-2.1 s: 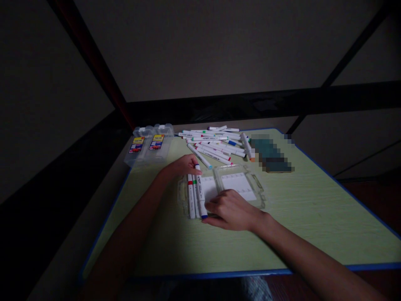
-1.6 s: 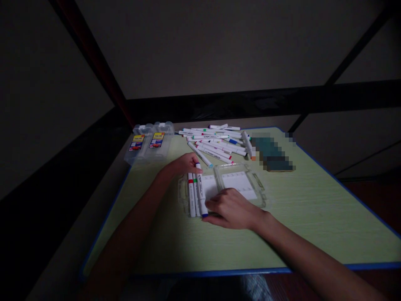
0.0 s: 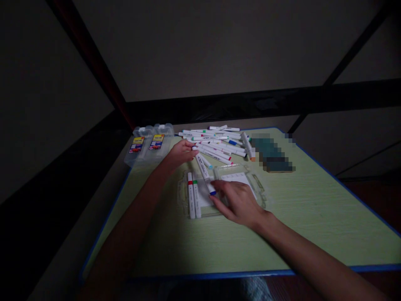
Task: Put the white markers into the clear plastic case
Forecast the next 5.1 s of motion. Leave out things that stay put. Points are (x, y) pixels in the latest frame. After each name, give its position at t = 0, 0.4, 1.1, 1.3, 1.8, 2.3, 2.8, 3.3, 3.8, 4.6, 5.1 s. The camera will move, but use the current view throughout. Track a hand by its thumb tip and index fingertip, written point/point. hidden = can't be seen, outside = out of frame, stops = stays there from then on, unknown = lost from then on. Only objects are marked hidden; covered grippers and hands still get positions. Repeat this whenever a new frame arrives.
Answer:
white marker with dark blue ends: (206, 174) (205, 162) (202, 159) (202, 159) (204, 158) (231, 145) (237, 150) (235, 150) (234, 149) (232, 146) (232, 146)
left hand: (199, 152)/(194, 148) (195, 147)/(188, 142) (195, 147)/(187, 137) (195, 147)/(187, 137) (196, 146)/(190, 137) (200, 151)/(196, 145) (201, 152)/(198, 148) (202, 153)/(199, 150) (202, 153)/(200, 151) stops
right hand: (212, 198)/(210, 187) (219, 185)/(219, 175) (216, 184)/(212, 176) (217, 181)/(212, 176) (217, 182)/(215, 176) (233, 162)/(234, 162) (237, 161)/(239, 163) (237, 162)/(236, 163) (235, 164)/(239, 160) (237, 166)/(242, 156) (238, 166)/(243, 157)

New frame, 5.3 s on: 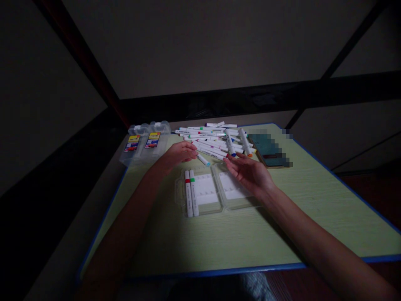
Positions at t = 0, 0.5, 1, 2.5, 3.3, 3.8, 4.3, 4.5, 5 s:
white marker with turquoise ends: (200, 156) (200, 156) (193, 156) (197, 153) (212, 163) (212, 152) (206, 152) (203, 155) (202, 157)
left hand: (198, 153)/(197, 151) (196, 153)/(196, 151) (191, 162)/(201, 158) (191, 156)/(196, 154) (203, 156)/(205, 154) (191, 140)/(192, 143) (187, 138)/(186, 139) (184, 137)/(182, 138) (185, 136)/(183, 138)
right hand: (236, 162)/(240, 153) (230, 163)/(231, 159) (221, 172)/(222, 170) (222, 171)/(223, 165) (228, 160)/(230, 164) (234, 156)/(236, 160) (225, 162)/(228, 165) (218, 169)/(222, 168) (214, 173)/(219, 173)

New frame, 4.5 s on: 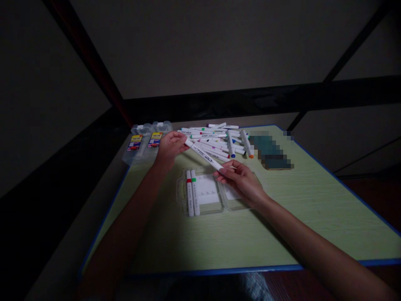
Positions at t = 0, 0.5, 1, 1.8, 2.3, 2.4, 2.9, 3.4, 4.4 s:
white marker with turquoise ends: (204, 155) (204, 157) (203, 156) (201, 158) (198, 161) (198, 161) (198, 166) (200, 170) (200, 182)
left hand: (186, 137)/(184, 138) (187, 136)/(185, 138) (188, 137)/(184, 138) (187, 137)/(185, 139) (183, 137)/(181, 139) (183, 137)/(181, 139) (189, 140)/(185, 142) (192, 142)/(188, 142) (197, 152)/(194, 155)
right hand: (219, 169)/(223, 169) (215, 173)/(221, 174) (216, 174)/(221, 175) (213, 178)/(219, 179) (214, 191)/(211, 174) (214, 191)/(211, 174) (212, 194)/(211, 179) (209, 195)/(212, 192) (206, 212)/(216, 209)

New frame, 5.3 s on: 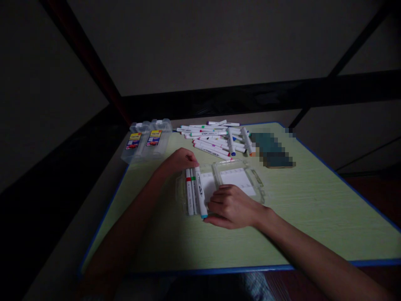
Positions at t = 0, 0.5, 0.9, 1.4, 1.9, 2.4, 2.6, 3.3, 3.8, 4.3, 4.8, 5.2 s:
white marker with turquoise ends: (201, 191) (201, 193) (201, 195) (201, 194) (200, 194) (201, 194) (201, 194) (200, 194) (201, 192) (201, 179) (201, 166) (201, 160)
left hand: (197, 165)/(195, 166) (198, 167)/(195, 167) (198, 169)/(195, 168) (198, 169)/(195, 167) (198, 170)/(194, 166) (198, 169)/(194, 166) (198, 169)/(194, 166) (198, 169)/(195, 167) (199, 166)/(195, 163) (199, 154)/(198, 151) (200, 148)/(196, 138) (197, 141)/(190, 131)
right hand: (204, 221)/(215, 213) (204, 222)/(215, 213) (204, 223)/(215, 214) (205, 224)/(203, 206) (206, 223)/(200, 207) (205, 223)/(201, 207) (205, 223)/(201, 207) (204, 224)/(202, 209) (204, 222)/(202, 208) (206, 209)/(201, 195) (209, 195)/(205, 183) (210, 187)/(209, 175)

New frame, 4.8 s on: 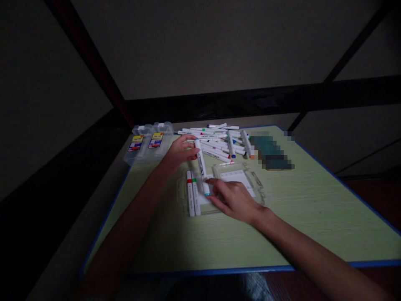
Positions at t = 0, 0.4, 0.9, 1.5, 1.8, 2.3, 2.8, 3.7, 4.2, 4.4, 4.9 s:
white marker with turquoise ends: (202, 168) (202, 161) (204, 160) (213, 145) (238, 134) (241, 147) stops
left hand: (201, 150)/(197, 141) (198, 143)/(192, 134) (197, 139)/(193, 131) (195, 138)/(194, 132) (197, 142)/(196, 138) (199, 144)/(198, 143) stops
right hand: (210, 196)/(206, 184) (211, 189)/(210, 177) (210, 188)/(208, 180) (219, 176)/(217, 170) (235, 159)/(234, 155) (241, 156)/(242, 157) (244, 160)/(245, 158) (241, 163)/(242, 157) stops

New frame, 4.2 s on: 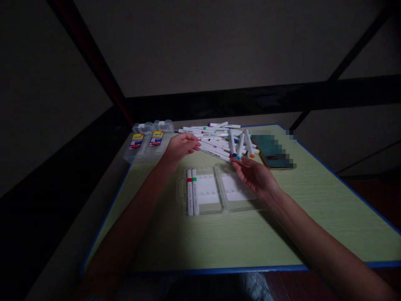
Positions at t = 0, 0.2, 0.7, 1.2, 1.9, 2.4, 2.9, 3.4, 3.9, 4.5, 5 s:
white marker with dark blue ends: (232, 144) (232, 144) (232, 144) (232, 144) (232, 144) (235, 142) (231, 143) (228, 144) (221, 144) (216, 145) (218, 144)
white marker with turquoise ends: (241, 146) (241, 146) (241, 146) (241, 146) (241, 146) (241, 146) (238, 147) (235, 146) (228, 147) (221, 147) (222, 148)
white marker with orange ends: (249, 144) (249, 144) (249, 144) (249, 144) (249, 144) (249, 144) (248, 143) (245, 144) (238, 144) stops
slim white marker with green band: hidden hidden hidden hidden hidden hidden hidden (211, 159) (203, 160) stops
pile of white markers: (215, 140) (215, 140) (215, 140) (215, 140) (215, 139) (212, 139) (210, 140) (208, 141) (205, 141) stops
left hand: (199, 142)/(198, 142) (198, 143)/(197, 142) (198, 143)/(197, 143) (198, 146)/(197, 146) (220, 136)/(219, 131) (229, 138)/(226, 133) (226, 140)/(221, 136) (222, 141)/(216, 136) (215, 141)/(209, 135) (211, 141)/(207, 133) (183, 144)/(184, 142)
right hand: (241, 163)/(243, 157) (241, 163)/(244, 157) (242, 163)/(246, 157) (237, 165)/(239, 160) (224, 171)/(226, 169) (224, 171)/(224, 169) (223, 173)/(224, 170) (223, 173)/(224, 170) (223, 174)/(224, 171) (220, 176)/(222, 174) (219, 177)/(221, 175)

